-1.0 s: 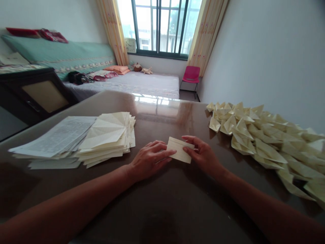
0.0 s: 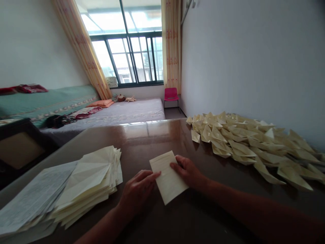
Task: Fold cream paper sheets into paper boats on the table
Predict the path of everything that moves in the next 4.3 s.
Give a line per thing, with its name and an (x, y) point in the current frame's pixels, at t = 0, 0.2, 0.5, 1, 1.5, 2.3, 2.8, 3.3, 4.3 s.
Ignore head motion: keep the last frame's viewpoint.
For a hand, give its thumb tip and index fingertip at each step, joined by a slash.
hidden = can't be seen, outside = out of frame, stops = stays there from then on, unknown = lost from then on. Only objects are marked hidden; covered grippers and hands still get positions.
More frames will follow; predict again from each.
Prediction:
left hand: (153, 182)/(160, 174) (155, 184)/(161, 181) (159, 188)/(162, 186) (157, 189)/(162, 187) (153, 191)/(161, 190) (156, 193)/(163, 186) (160, 196)/(165, 188) (162, 197)/(169, 187) (159, 191)/(165, 186)
right hand: (170, 164)/(170, 167) (171, 167)/(170, 166) (173, 169)/(170, 159) (176, 196)/(168, 191) (170, 189)/(176, 194) (171, 181)/(178, 183) (171, 181)/(178, 182) (177, 192)/(172, 188) (179, 185)/(176, 185)

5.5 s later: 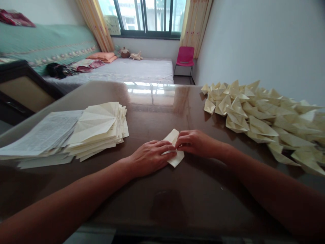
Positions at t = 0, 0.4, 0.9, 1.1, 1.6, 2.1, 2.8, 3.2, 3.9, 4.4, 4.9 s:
folded cream paper sheet: (173, 146) (173, 144) (175, 144) (174, 143) (174, 142) (172, 141) (170, 143) (170, 144) (168, 140) (166, 143) (167, 143)
left hand: (169, 161)/(176, 156) (170, 153)/(167, 156) (170, 149)/(170, 143) (170, 150)/(171, 143) (171, 148)/(171, 143) (168, 160)/(174, 156) (166, 162)/(172, 155) (165, 164)/(168, 158) (163, 153)/(163, 151) (168, 158)/(171, 145) (169, 160)/(169, 148)
right hand: (179, 147)/(176, 148) (181, 149)/(178, 152) (183, 147)/(177, 146) (183, 147)/(178, 147) (180, 156)/(175, 153) (179, 155)/(180, 159) (182, 160)/(176, 155) (187, 165)/(182, 163) (176, 158)/(178, 151) (176, 149)/(177, 150) (174, 145)/(176, 143)

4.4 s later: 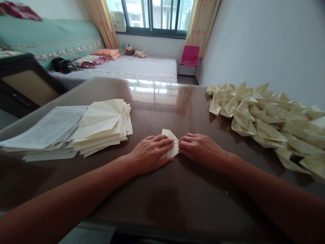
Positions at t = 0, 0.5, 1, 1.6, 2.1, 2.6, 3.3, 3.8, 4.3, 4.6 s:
folded cream paper sheet: (171, 143) (171, 143) (180, 153) (177, 146) (172, 142) stops
left hand: (173, 158)/(176, 145) (174, 160)/(174, 148) (168, 149)/(177, 143) (168, 144)/(175, 140) (167, 154)/(173, 136) (166, 155)/(169, 142) (168, 157)/(169, 145) (167, 152)/(167, 150) (165, 144)/(166, 145) (165, 140)/(166, 140)
right hand: (181, 150)/(182, 150) (178, 145)/(181, 143) (182, 138)/(177, 141) (179, 134)/(177, 129) (178, 156)/(171, 137) (177, 155)/(171, 140) (176, 157)/(170, 140) (177, 154)/(171, 142) (179, 143)/(176, 145) (179, 140)/(177, 140)

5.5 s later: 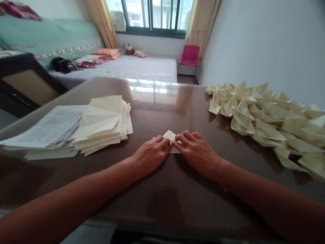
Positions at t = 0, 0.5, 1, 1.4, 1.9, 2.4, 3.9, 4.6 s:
left hand: (168, 151)/(171, 146) (163, 150)/(165, 147) (157, 149)/(158, 150) (160, 147)/(159, 150) (162, 146)/(166, 143) (163, 144)/(167, 141) (171, 153)/(171, 146) (165, 141)/(167, 138)
right hand: (179, 148)/(174, 143) (187, 152)/(183, 150) (191, 152)/(188, 152) (183, 153)/(178, 148) (182, 142)/(183, 140) (180, 140)/(182, 141) (177, 150)/(172, 148) (181, 138)/(183, 139)

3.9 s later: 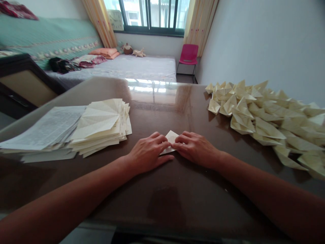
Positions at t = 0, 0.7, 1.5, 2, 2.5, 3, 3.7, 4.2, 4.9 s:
folded cream paper sheet: (171, 142) (173, 140) (174, 139) (172, 138) (174, 139) (175, 139) (175, 139) (176, 139) (177, 142)
left hand: (171, 153)/(171, 147) (165, 141)/(166, 138) (168, 148)/(175, 143) (168, 151)/(174, 145) (165, 150)/(168, 147) (163, 150)/(165, 146) (168, 151)/(168, 149) (169, 148)/(173, 144) (171, 147)/(172, 146)
right hand: (177, 150)/(172, 148) (181, 138)/(183, 139) (180, 139)/(184, 139) (182, 150)/(178, 146) (190, 151)/(187, 150) (193, 150)/(192, 151) (192, 143)/(190, 144) (186, 143)/(188, 141) (186, 138)/(187, 140)

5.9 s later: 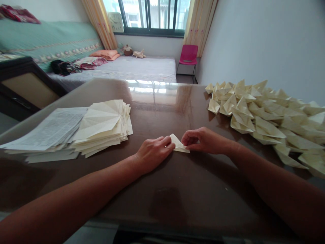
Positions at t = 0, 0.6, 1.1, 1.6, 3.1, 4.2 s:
left hand: (171, 149)/(170, 149) (174, 152)/(177, 149) (175, 154)/(181, 149) (174, 152)/(178, 147) (175, 148)/(174, 147) (169, 141)/(175, 133)
right hand: (189, 147)/(185, 146) (187, 146)/(185, 148) (187, 145)/(184, 147) (183, 148)/(185, 145) (180, 147)/(178, 143) (181, 142)/(182, 144)

